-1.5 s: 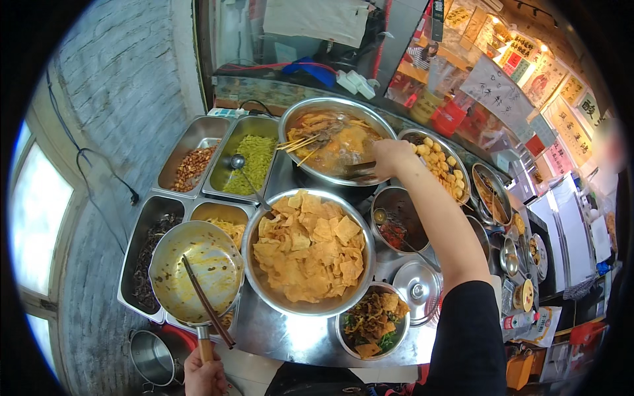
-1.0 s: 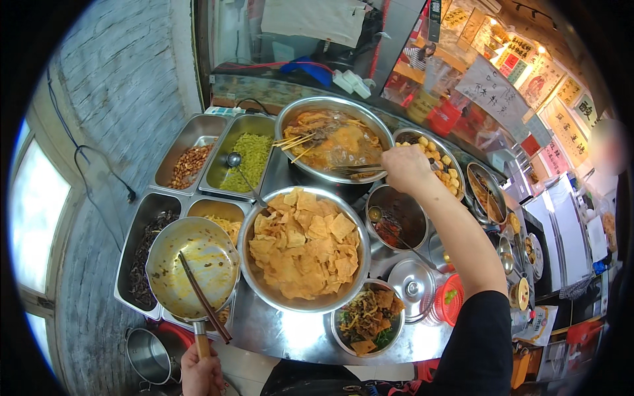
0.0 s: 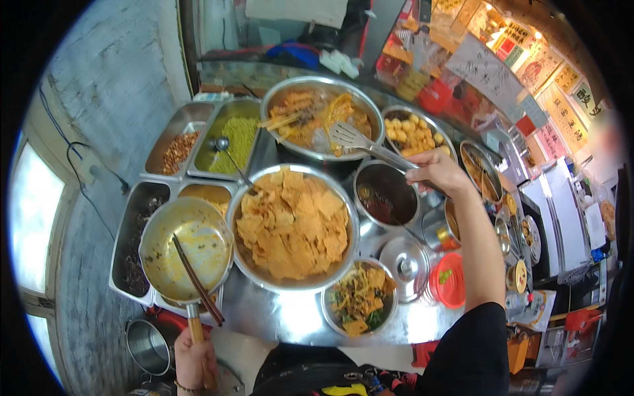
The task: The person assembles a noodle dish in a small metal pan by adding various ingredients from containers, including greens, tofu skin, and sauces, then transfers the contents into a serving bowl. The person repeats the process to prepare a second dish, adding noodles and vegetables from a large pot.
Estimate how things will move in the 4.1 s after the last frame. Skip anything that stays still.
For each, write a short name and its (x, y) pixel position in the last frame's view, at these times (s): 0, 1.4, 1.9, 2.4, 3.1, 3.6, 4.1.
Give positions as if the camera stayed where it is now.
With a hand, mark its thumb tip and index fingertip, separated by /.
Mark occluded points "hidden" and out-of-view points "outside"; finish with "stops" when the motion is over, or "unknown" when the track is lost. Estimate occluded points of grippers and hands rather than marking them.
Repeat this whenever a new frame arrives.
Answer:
small metal saucepan with wooden handle: (186, 249) (194, 245) (225, 235) (357, 255) (477, 203) (494, 238) (520, 299)
metal tongs: (378, 151) (329, 258) (329, 258) (329, 258) hidden hidden hidden
steel serving bowl of noodles and toppings: (359, 297) (359, 297) (348, 305) (451, 370) (541, 318) (540, 242) (516, 202)
left hand: (208, 339)/(208, 335) (206, 341)/(207, 337) (217, 334)/(219, 332) (325, 346)/(325, 341) (453, 284)/(448, 279) (482, 309)/(477, 307) (510, 342)/(507, 342)
right hand: (415, 179)/(407, 169) (396, 314)/(404, 315) (379, 329)/(375, 332) (464, 385)/(461, 384) (539, 337)/(536, 338) (542, 257)/(539, 256) (520, 211)/(519, 208)

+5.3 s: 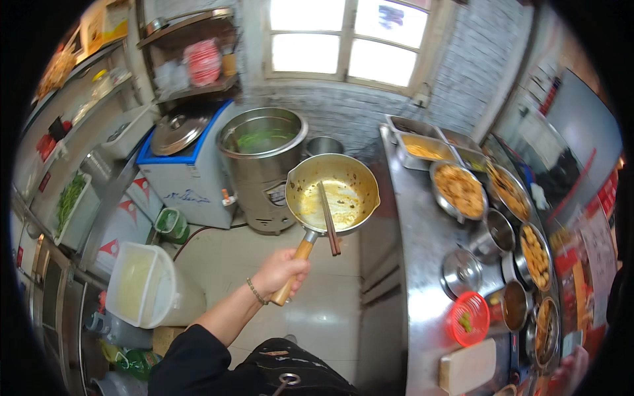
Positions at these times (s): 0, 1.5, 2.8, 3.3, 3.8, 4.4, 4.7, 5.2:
small metal saucepan with wooden handle: (332, 194) (206, 135) (226, 140) (219, 141) (221, 140) (231, 137) stops
noodle strainer basket with wooden handle: hidden (246, 159) (273, 125) (273, 159) (265, 145) (276, 108) (272, 134) (269, 132)
portion of white noodles: hidden hidden (264, 116) (261, 126) (259, 136) (266, 100) (263, 124) (262, 121)
left hand: (305, 268)/(303, 269) (187, 158)/(187, 160) (211, 170)/(210, 170) (206, 171)/(205, 172) (207, 168)/(206, 169) (215, 166)/(213, 167) stops

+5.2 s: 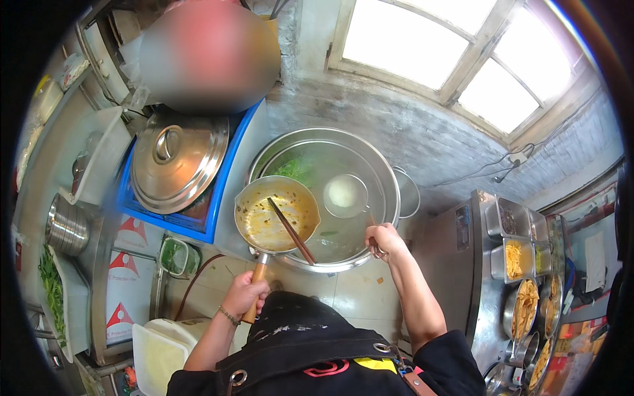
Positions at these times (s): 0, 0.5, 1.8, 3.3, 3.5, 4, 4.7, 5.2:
small metal saucepan with wooden handle: (276, 214) (278, 214) (128, 229) (223, 201) (220, 206) (210, 213) (206, 215) (212, 207)
pair of brown chopsticks: (291, 231) (291, 231) (291, 231) (352, 177) (355, 175) (330, 177) (309, 197) (326, 190)
noodle strainer basket with wooden handle: (345, 196) (349, 181) (106, 140) (83, 166) stops
portion of white noodles: (342, 192) (346, 175) (197, 178) stops
bunch of blanched leafy greens: (293, 170) (293, 170) (293, 170) (293, 170) (293, 170) (293, 170) (277, 196) (279, 186)
left hand: (267, 287)/(263, 287) (273, 283)/(269, 282) (152, 299)/(152, 300) (210, 279)/(211, 275) (210, 283)/(209, 280) (206, 289)/(205, 285) (199, 291)/(198, 286) (204, 284)/(204, 280)
right hand: (370, 240)/(370, 242) (380, 241)/(376, 237) (125, 181)/(126, 182) (362, 165)/(357, 167) (355, 166)/(354, 166) (336, 167)/(334, 166) (316, 182)/(312, 189) (348, 179)/(338, 184)

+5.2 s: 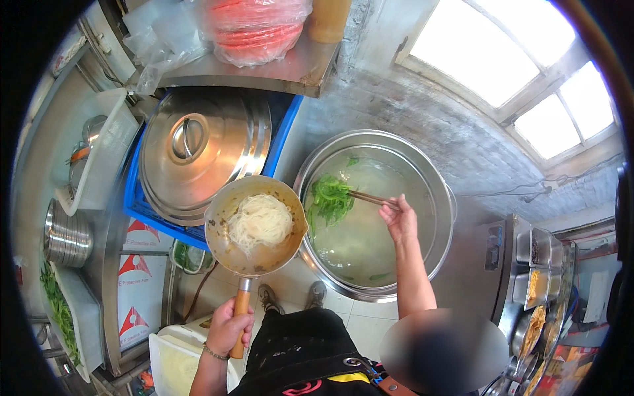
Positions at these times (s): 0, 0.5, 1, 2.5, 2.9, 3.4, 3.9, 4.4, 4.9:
small metal saucepan with wooden handle: (256, 226) (270, 223) (282, 216) (241, 223) (246, 221) (293, 210) (305, 209) (261, 212) (262, 204)
pair of brown chopsticks: (371, 199) (426, 177) (475, 156) (327, 221) (363, 213) (432, 166) (419, 243) (393, 186) (364, 175)
bunch of blanched leafy greens: (331, 198) (374, 170) (417, 144) (248, 225) stops
left hand: (251, 319)/(250, 312) (259, 311)/(256, 306) (264, 300)/(261, 297) (238, 315)/(236, 310) (240, 311)/(238, 306) (272, 295)/(270, 289) (279, 298)/(277, 292) (252, 307)/(251, 301) (235, 295)/(234, 289)
right hand: (403, 195)/(391, 199) (469, 177)/(452, 179) (524, 165)/(504, 163) (342, 206)/(341, 208) (397, 202)/(387, 208) (508, 162)/(481, 161) (428, 232)/(427, 232) (410, 179)/(406, 181) (384, 168)/(378, 171)

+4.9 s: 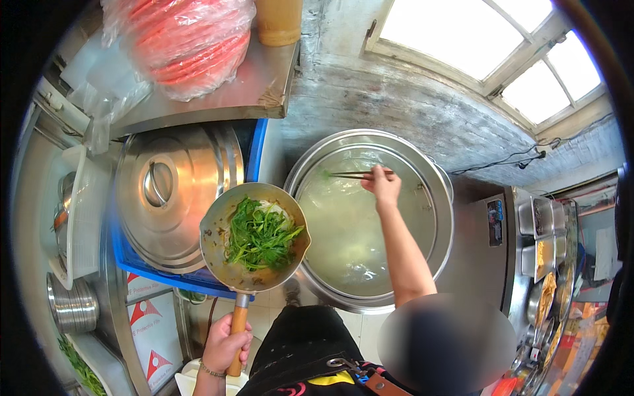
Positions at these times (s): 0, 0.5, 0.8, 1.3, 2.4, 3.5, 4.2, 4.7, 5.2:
small metal saucepan with wooden handle: (255, 238) (338, 218) (443, 269) (508, 311) (543, 276) (547, 280) (547, 251) (541, 238) (541, 239)
pair of brown chopsticks: (357, 175) (414, 245) (485, 297) (400, 258) stops
metal tongs: hidden hidden hidden (558, 335) (542, 313) (563, 317) (568, 284) (552, 265) (547, 260)
portion of fried tofu skin pieces: hidden hidden hidden hidden (558, 302) (582, 304) (575, 249) stops
left hand: (250, 336)/(247, 329) (291, 311)/(290, 306) (371, 335)/(372, 329) (463, 348)/(464, 345) (524, 293)/(524, 290) (527, 300)/(527, 298) (528, 284)/(527, 282) (523, 278)/(522, 275) (523, 276)/(522, 274)
right hand: (377, 165)/(371, 169) (437, 251)/(431, 243) (490, 304)/(489, 297) (497, 360)/(512, 342) (537, 329)/(540, 328) (554, 336)/(554, 332) (561, 303)/(562, 295) (549, 278)/(547, 279) (542, 275)/(540, 275)

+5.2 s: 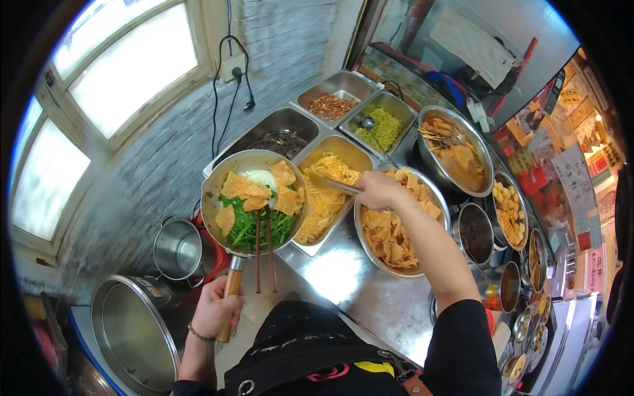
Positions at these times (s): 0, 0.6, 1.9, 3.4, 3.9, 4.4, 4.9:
small metal saucepan with wooden handle: (255, 203) (263, 195) (231, 187) (318, 190) (305, 155) (303, 140) (311, 130)
metal tongs: (337, 184) (323, 184) (310, 135) (428, 240) (407, 213) stops
portion of yellow shredded strips: (316, 173) (277, 157) (308, 150) (308, 150) (308, 150) (308, 150) hidden
small long-handled metal ladle: (368, 123) (368, 123) (368, 123) (368, 123) (368, 122) (361, 135) (331, 102)
left hand: (242, 300)/(241, 296) (251, 289)/(249, 286) (225, 281)/(225, 276) (296, 287)/(297, 282) (270, 239)/(272, 237) (268, 214)/(269, 213) (277, 199)/(279, 197)
right hand: (362, 200)/(363, 199) (370, 217)/(365, 189) (335, 152)/(334, 152) (427, 261)/(438, 248) (407, 132)/(404, 134) (402, 139)/(398, 140) (416, 130)/(410, 121)

